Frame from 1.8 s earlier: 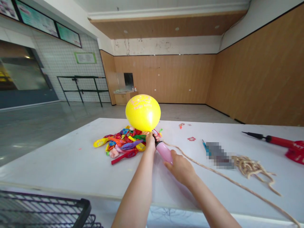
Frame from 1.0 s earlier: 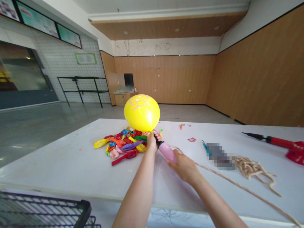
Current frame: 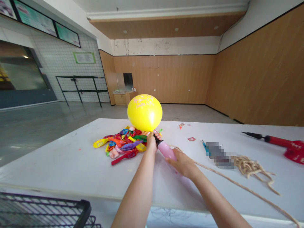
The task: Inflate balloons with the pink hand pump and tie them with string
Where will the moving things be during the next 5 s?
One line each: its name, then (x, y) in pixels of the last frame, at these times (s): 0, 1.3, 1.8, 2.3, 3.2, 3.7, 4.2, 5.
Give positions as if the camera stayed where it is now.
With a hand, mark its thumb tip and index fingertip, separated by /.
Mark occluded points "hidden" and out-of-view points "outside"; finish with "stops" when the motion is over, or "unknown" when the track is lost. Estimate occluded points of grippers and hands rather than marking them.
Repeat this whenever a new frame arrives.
inflated yellow balloon: (145, 113) (163, 117) (155, 115) (142, 112) (140, 116) (167, 119) (174, 114) (171, 116)
pink hand pump: (167, 151) (186, 166) (190, 171) (186, 153) (182, 134) (198, 143) stops
left hand: (157, 131)/(154, 133) (163, 135)/(162, 136) (155, 134)/(157, 135) (156, 134)/(156, 134) (161, 136)/(161, 140) (172, 140)/(171, 146) (177, 140)/(175, 146) (178, 141)/(177, 144)
right hand: (168, 158)/(171, 156) (169, 147)/(169, 150) (172, 149)/(171, 151) unknown

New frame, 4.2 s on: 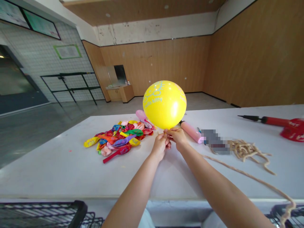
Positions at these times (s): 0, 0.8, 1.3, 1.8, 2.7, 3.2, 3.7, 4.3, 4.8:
inflated yellow balloon: (164, 104) (161, 107) (157, 110) stops
pink hand pump: (191, 132) (191, 132) (188, 128) (177, 130) (173, 127) (188, 137) stops
long beige string: (230, 168) (230, 168) (230, 168) (230, 168) (230, 168) (227, 167) (182, 156) (179, 150) (179, 155)
left hand: (170, 132)/(168, 138) (170, 133)/(171, 136) (162, 132)/(162, 133) (161, 130)/(160, 132) (161, 130)/(160, 132) (160, 130)/(160, 133) (164, 131)/(163, 133) (166, 135)/(165, 134) (164, 132)/(163, 135)
right hand: (164, 130)/(168, 133) (163, 131)/(167, 135) (192, 134)/(191, 129) (181, 134)/(179, 130) (176, 133)/(174, 135) (170, 140)/(168, 141) (167, 126)/(169, 129) (165, 128)/(167, 132) (169, 126)/(169, 129)

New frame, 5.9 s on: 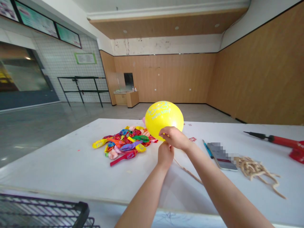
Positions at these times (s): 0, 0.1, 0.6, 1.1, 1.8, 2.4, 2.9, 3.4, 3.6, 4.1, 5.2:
long beige string: (188, 172) (188, 172) (187, 168) (181, 163) (184, 167) (184, 172) (183, 176) (183, 172) (182, 170) (184, 172) (185, 175)
left hand: (170, 145)/(173, 145) (171, 146)/(173, 146) (173, 139)/(173, 143) (170, 138)/(171, 139) (169, 138)/(169, 142) (169, 142)/(171, 148) (167, 143)/(167, 149) (169, 139)/(170, 140) (168, 139)/(168, 139) (168, 139)/(167, 142) (169, 142)/(170, 148)
right hand: (163, 137)/(161, 140) (159, 138)/(162, 142) (173, 142)/(175, 146) unknown

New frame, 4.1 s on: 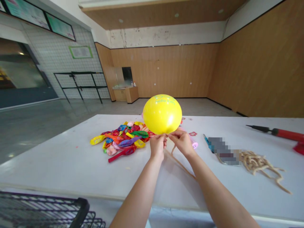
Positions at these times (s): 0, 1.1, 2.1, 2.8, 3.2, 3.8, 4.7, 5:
inflated yellow balloon: (162, 114) (164, 113) (165, 110) (173, 111) (172, 111) (168, 111) stops
long beige string: (183, 167) (184, 170) (182, 167) (183, 169) (183, 168) (184, 170) (179, 162) (180, 160)
left hand: (166, 134)/(166, 137) (168, 138)/(169, 143) (167, 134)/(165, 135) (169, 133)/(169, 136) (168, 136)/(170, 139) (166, 137)/(168, 141) (166, 134)/(165, 134) (164, 132)/(163, 134)
right hand: (168, 136)/(167, 139) (164, 133)/(167, 137) (166, 138)/(165, 137) (169, 136)/(168, 140) (170, 135)/(172, 138) (161, 131)/(166, 136) (164, 137)/(166, 140) (165, 138)/(168, 140)

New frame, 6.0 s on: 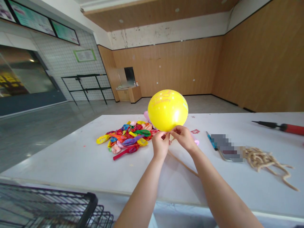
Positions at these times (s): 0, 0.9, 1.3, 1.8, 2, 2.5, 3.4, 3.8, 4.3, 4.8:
inflated yellow balloon: (168, 110) (168, 111) (165, 113) (160, 102) (163, 101) (160, 113) (164, 111) (164, 113) (166, 112) (167, 110)
long beige string: (183, 165) (183, 165) (182, 163) (180, 159) (180, 158) (181, 162) (183, 166) (183, 166) (182, 162) (184, 158)
left hand: (170, 133)/(171, 135) (169, 134)/(170, 139) (167, 131)/(166, 134) (165, 131)/(164, 132) (163, 130)/(161, 133) (166, 130)/(164, 136) unknown
right hand: (170, 132)/(173, 135) (165, 129)/(163, 129) (168, 133)/(170, 136) (167, 133)/(168, 134) (167, 135)/(167, 139) (164, 133)/(168, 137) (168, 132)/(171, 130) (168, 130)/(173, 133) (168, 137)/(162, 135) (168, 132)/(168, 133)

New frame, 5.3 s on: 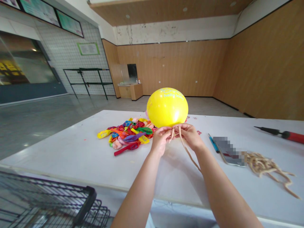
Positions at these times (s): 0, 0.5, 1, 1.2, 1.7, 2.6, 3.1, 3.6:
long beige string: (189, 154) (190, 154) (188, 160) (187, 155) (185, 151) (184, 150) (188, 152) (189, 155)
left hand: (174, 131)/(172, 130) (173, 130)/(171, 131) (173, 133)/(174, 132) (173, 132)/(175, 131) (173, 130)/(173, 131) (168, 127)/(165, 129) (171, 130)/(170, 130) (166, 130)/(166, 130)

